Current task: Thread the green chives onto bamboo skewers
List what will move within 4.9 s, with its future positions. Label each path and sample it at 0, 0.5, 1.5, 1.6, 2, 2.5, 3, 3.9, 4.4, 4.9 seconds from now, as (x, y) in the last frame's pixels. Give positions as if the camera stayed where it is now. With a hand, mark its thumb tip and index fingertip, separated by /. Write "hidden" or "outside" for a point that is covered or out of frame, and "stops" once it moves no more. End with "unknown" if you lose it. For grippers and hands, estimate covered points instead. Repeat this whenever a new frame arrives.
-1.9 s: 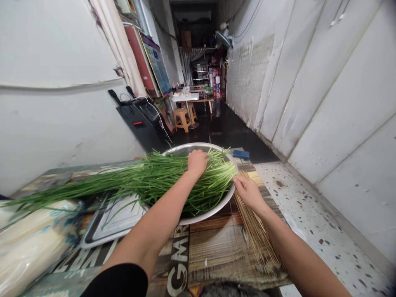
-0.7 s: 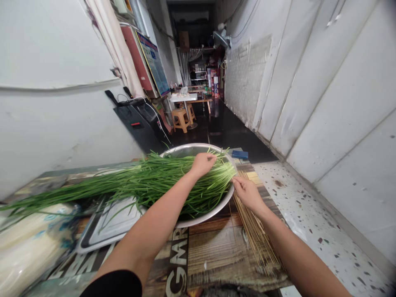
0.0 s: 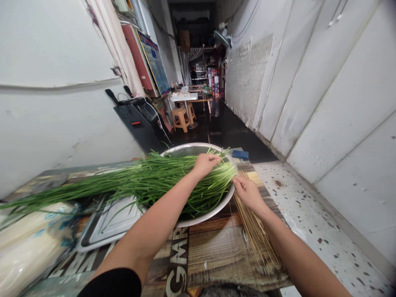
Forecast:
left hand: (220, 160)/(221, 161) (219, 160)/(220, 162) (220, 161)/(221, 161) (220, 161)/(221, 161) (220, 161)/(221, 159) (220, 162)/(222, 164) (209, 160)/(213, 158) (215, 157)/(218, 154) (219, 161)/(220, 159) (219, 162)/(221, 160)

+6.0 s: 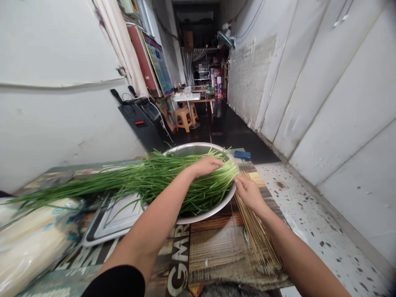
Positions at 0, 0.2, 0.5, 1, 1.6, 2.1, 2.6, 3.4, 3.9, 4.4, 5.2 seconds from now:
left hand: (218, 164)/(225, 163) (208, 156)/(209, 154) (210, 157)/(209, 158) (216, 160)/(217, 160) (220, 161)/(221, 159) (221, 161)/(222, 159) (221, 161)/(222, 159) (215, 161)/(216, 162) (214, 163)/(213, 161) (214, 159)/(215, 161) (221, 161)/(222, 159)

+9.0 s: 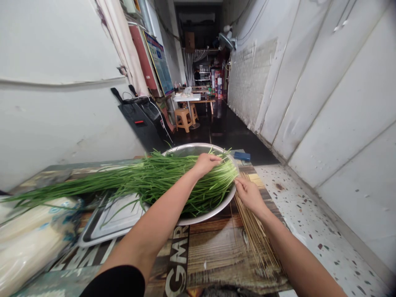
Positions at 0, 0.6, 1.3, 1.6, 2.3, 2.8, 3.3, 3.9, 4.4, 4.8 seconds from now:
left hand: (221, 163)/(222, 160) (221, 165)/(225, 164) (210, 161)/(212, 162) (210, 162)/(213, 163) (220, 160)/(222, 159) stops

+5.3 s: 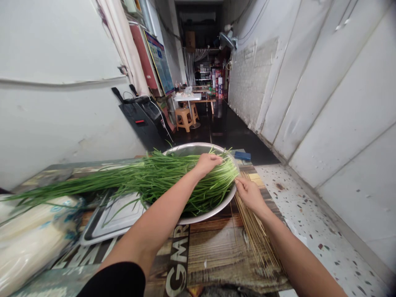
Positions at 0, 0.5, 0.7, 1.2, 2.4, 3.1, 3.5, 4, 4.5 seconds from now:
left hand: (223, 161)/(223, 160) (222, 165)/(226, 164) (212, 159)/(215, 158) (213, 162)/(216, 163) (220, 161)/(223, 160) (220, 161)/(222, 160) (220, 161)/(222, 160) (221, 161)/(223, 160) (220, 163)/(225, 162)

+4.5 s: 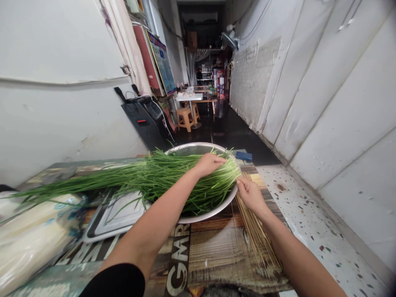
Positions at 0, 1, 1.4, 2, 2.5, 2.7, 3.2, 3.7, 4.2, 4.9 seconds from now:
bamboo skewer: (235, 172) (231, 172) (227, 170) (227, 180) (233, 177) stops
left hand: (222, 163)/(226, 162) (223, 161)/(223, 163) (219, 158)/(221, 157) (216, 170)/(214, 174) (224, 164)/(225, 160) (224, 161)/(224, 158) (223, 160)/(225, 161) (223, 161)/(225, 161) (224, 161)/(226, 161) (225, 164)/(226, 162)
right hand: (237, 182)/(233, 186) (239, 179)/(232, 180) (234, 178)/(227, 178) (233, 190)/(226, 188) (237, 188)/(231, 183) stops

